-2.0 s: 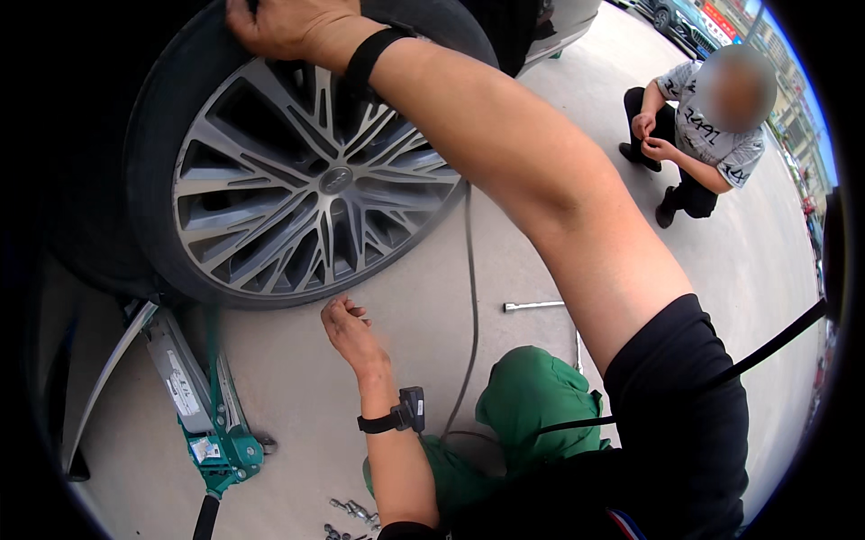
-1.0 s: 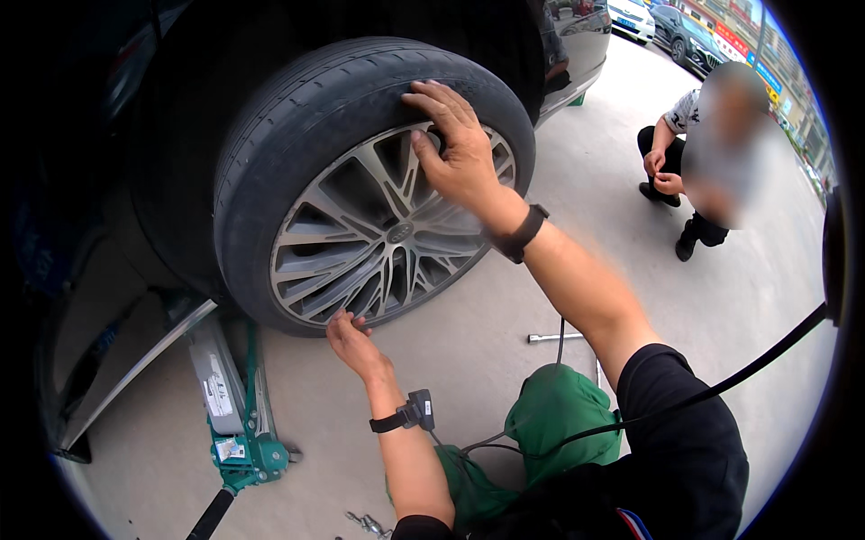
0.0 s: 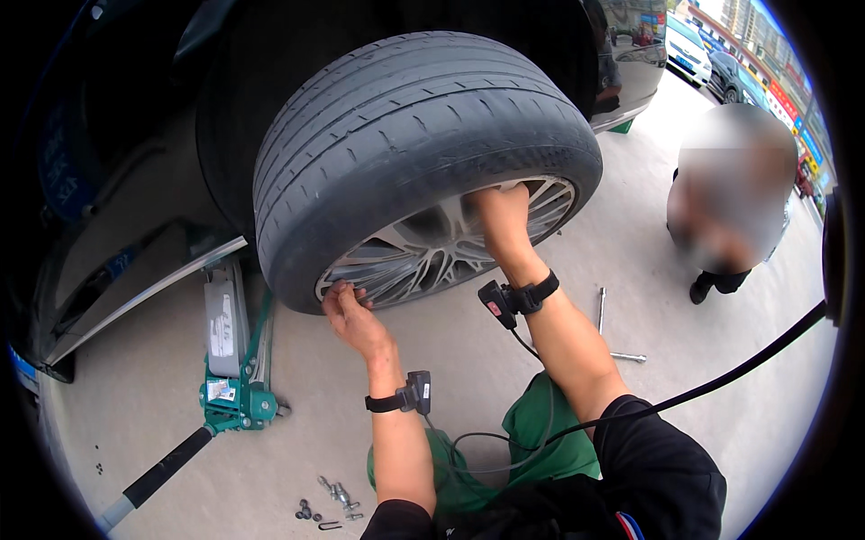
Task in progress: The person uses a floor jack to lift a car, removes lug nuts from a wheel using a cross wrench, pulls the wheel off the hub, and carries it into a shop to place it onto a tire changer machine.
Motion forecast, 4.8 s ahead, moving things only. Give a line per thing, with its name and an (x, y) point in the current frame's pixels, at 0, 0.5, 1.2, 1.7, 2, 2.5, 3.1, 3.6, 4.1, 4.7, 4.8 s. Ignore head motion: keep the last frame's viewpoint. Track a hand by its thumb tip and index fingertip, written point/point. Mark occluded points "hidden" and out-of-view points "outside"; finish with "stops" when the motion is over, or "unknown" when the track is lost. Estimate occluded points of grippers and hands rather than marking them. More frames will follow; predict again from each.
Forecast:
car wheel with silver alloy rim: (426, 175) (427, 178) (449, 185) (486, 208) (502, 249) (502, 254) (503, 193) (492, 187) (579, 300) (587, 279) (598, 284)
left hand: (343, 288)/(345, 284) (350, 286)/(339, 287) (336, 300)/(340, 305) (324, 333)/(318, 299) (342, 206)/(305, 165) (393, 180)/(352, 154) (445, 74)/(414, 63) (404, 69)/(380, 64) (503, 224)/(464, 196) (437, 202)/(419, 188) (447, 222)/(423, 202)
right hand: (469, 190)/(473, 183) (492, 207)/(494, 189) (481, 239)/(485, 203) (466, 317)/(472, 282) (470, 373)/(467, 336) (484, 389)/(481, 362) (465, 338)/(469, 325) (433, 320)/(438, 308) (574, 412)/(538, 413) (640, 255)/(652, 297) (645, 249)/(659, 289)

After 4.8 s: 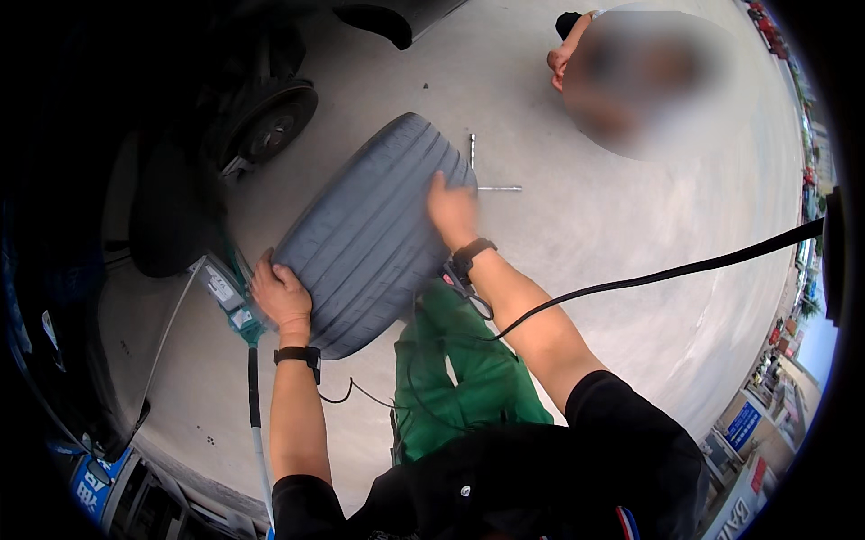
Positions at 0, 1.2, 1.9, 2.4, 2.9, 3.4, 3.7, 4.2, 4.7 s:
car wheel with silver alloy rim: (373, 235) (343, 287) (350, 313) (373, 340) (361, 343) (359, 340) (361, 340) (357, 355) (356, 354)
left hand: (278, 264)/(269, 249) (353, 376)/(346, 369) (373, 376)/(368, 375) (353, 374)/(346, 386) (366, 390)/(358, 396) (395, 385)/(385, 392) (429, 371)/(423, 382) (397, 350)/(404, 361) (411, 338)/(425, 353)
right hand: (438, 175)/(472, 189) (334, 241)/(338, 216) (352, 309)/(345, 288) (504, 278)/(531, 235) (441, 251)/(446, 220) (351, 307)/(370, 287) (360, 325)/(363, 297) (331, 344)/(328, 316) (336, 350)/(329, 323)

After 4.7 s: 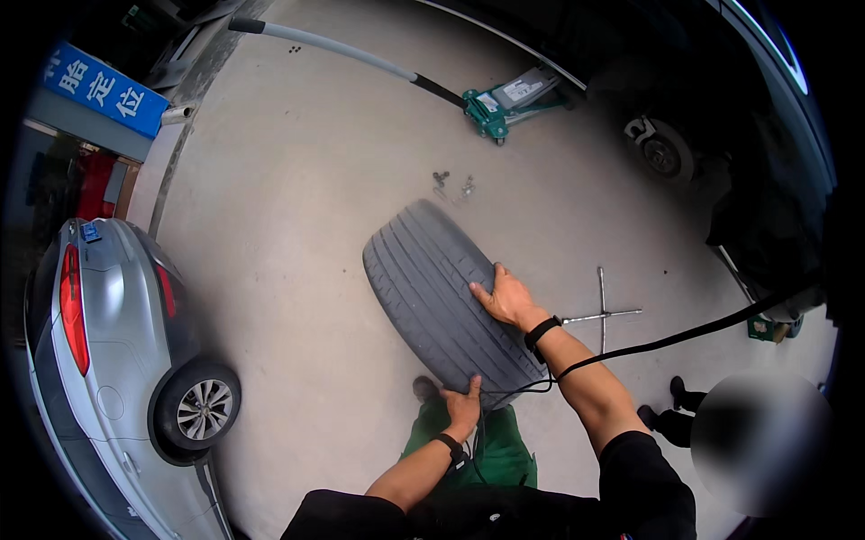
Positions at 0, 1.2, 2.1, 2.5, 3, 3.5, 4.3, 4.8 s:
car wheel with silver alloy rim: (450, 302) (382, 236) (312, 156) (292, 127) (260, 113) (244, 93) (228, 71) (220, 58)
left hand: (478, 375)/(446, 385) (351, 226)/(358, 259) (287, 150)/(301, 175) (273, 138)/(287, 160) (248, 127)/(258, 143) (237, 105)/(244, 121) (213, 75)/(220, 87) (211, 60)/(210, 74)
right hand: (472, 284)/(499, 265) (414, 205)/(444, 194) (338, 150)/(371, 136) (313, 107)/(347, 106) (271, 88)/(297, 87) (245, 72)/(265, 62) (231, 64)/(250, 57) (220, 51)/(232, 43)

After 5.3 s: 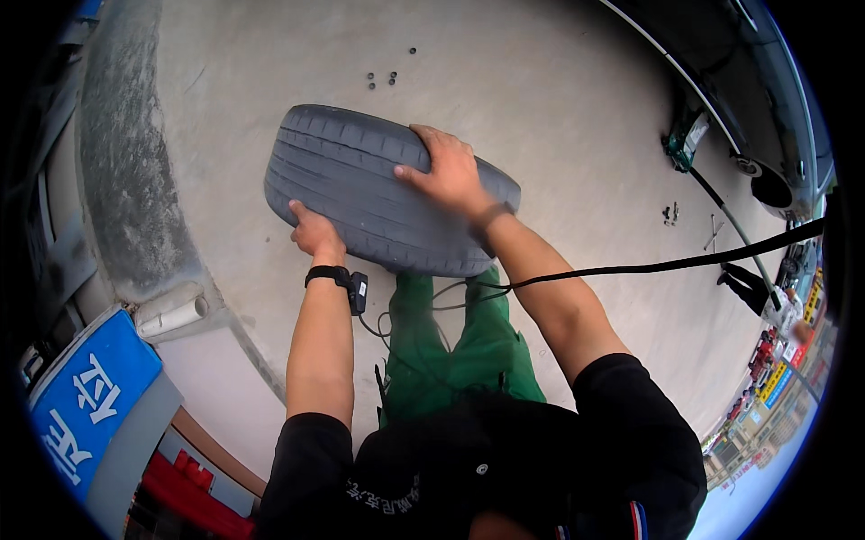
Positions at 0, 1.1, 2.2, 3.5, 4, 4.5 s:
car wheel with silver alloy rim: (389, 192) (338, 170) (158, 110) (99, 44) (92, 25) hidden
left hand: (294, 200)/(307, 227) (238, 173)/(256, 179) (190, 132)/(167, 171) (98, 65)/(81, 96) unknown
right hand: (400, 170)/(420, 126) (425, 175)/(446, 133) (151, 82)/(176, 47) (98, 30)/(126, 16) (90, 27)/(115, 15) unknown

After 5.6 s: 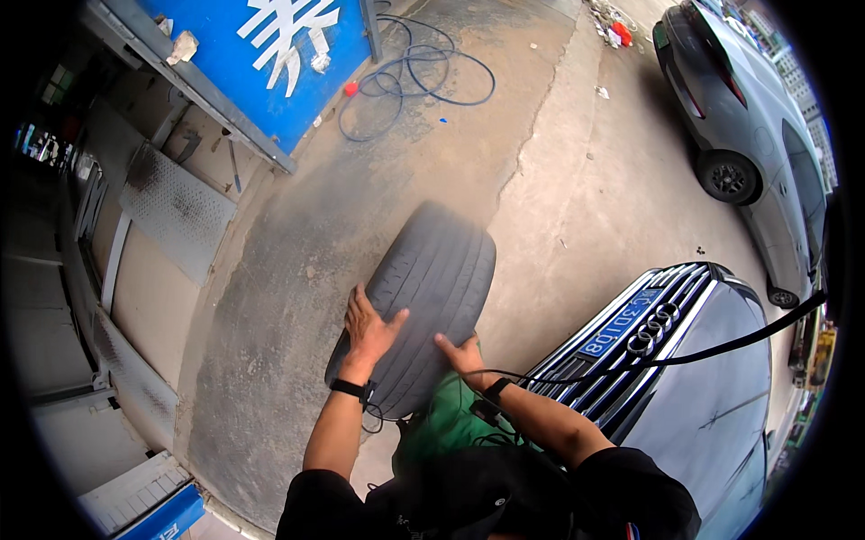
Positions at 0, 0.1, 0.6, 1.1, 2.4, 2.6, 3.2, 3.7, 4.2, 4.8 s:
car wheel with silver alloy rim: (416, 308) (423, 293) (476, 192) (503, 113) (546, 19) (549, 7) outside outside outside outside
left hand: (403, 315)/(355, 286) (396, 344)/(343, 316) (472, 161)/(428, 139) (481, 128)/(432, 112) (537, 27)/(508, 23) (551, 14)/(525, 12) outside outside outside outside
right hand: (438, 334)/(455, 327) (454, 298)/(471, 306) (483, 217)/(512, 218) (529, 114)/(530, 127) (560, 5)/(569, 23) outside/(563, 3) (587, 3)/(588, 12) outside outside outside

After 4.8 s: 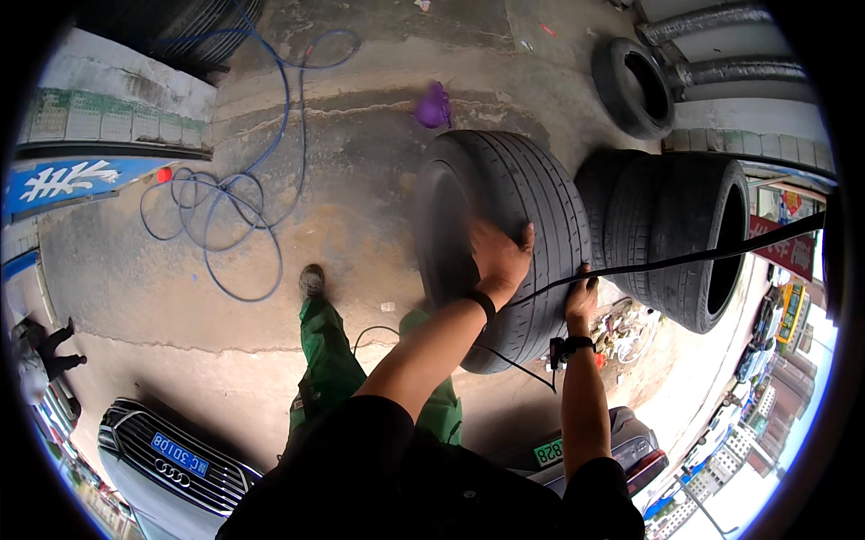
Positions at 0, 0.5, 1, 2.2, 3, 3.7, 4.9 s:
car wheel with silver alloy rim: (503, 247) (535, 229) (543, 162) (599, 78) (582, 15) outside outside
left hand: (530, 229)/(479, 220) (525, 280)/(494, 241) (542, 137)/(506, 142) (564, 112)/(543, 110) (560, 8)/(534, 12) outside outside
right hand: (587, 264)/(591, 271) (601, 231)/(591, 258) (564, 229)/(579, 234) (634, 97)/(636, 97) (613, 25)/(615, 51) outside outside

